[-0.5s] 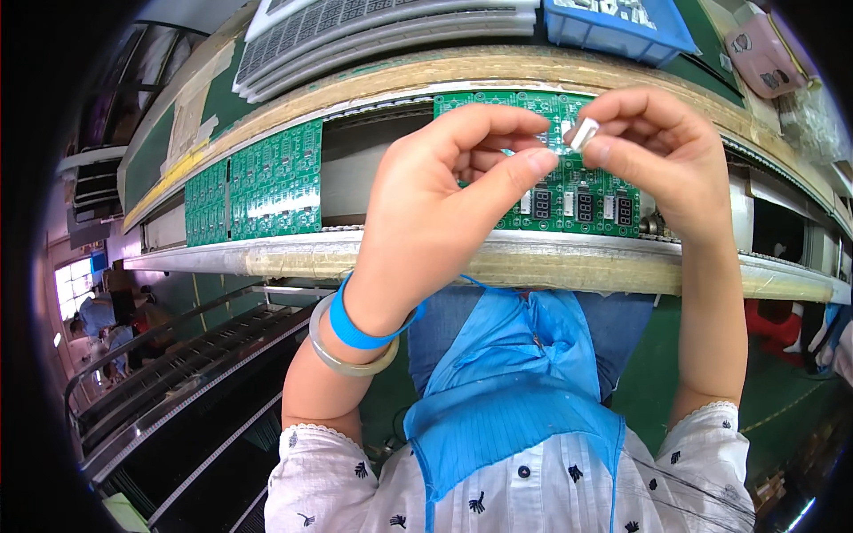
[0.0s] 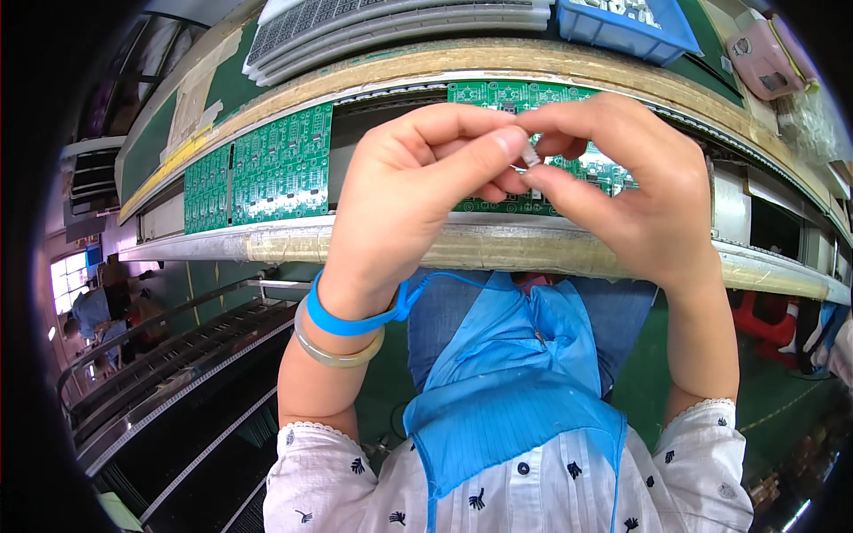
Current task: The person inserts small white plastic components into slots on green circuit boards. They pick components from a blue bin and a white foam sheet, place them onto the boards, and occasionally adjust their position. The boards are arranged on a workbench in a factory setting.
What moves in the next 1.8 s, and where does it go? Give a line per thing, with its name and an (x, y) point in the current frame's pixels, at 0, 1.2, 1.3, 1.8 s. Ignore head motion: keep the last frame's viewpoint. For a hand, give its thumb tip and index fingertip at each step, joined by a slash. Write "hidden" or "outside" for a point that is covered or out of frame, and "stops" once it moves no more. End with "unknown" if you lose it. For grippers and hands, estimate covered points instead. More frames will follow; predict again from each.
small white plastic connector: (529, 155) (487, 186) stops
left hand: (518, 143)/(524, 119) (474, 202)/(486, 163) (474, 206)/(487, 169) (477, 202)/(489, 175)
right hand: (546, 165)/(530, 126) (563, 134)/(568, 101) (565, 131)/(571, 101) (571, 129)/(577, 104)

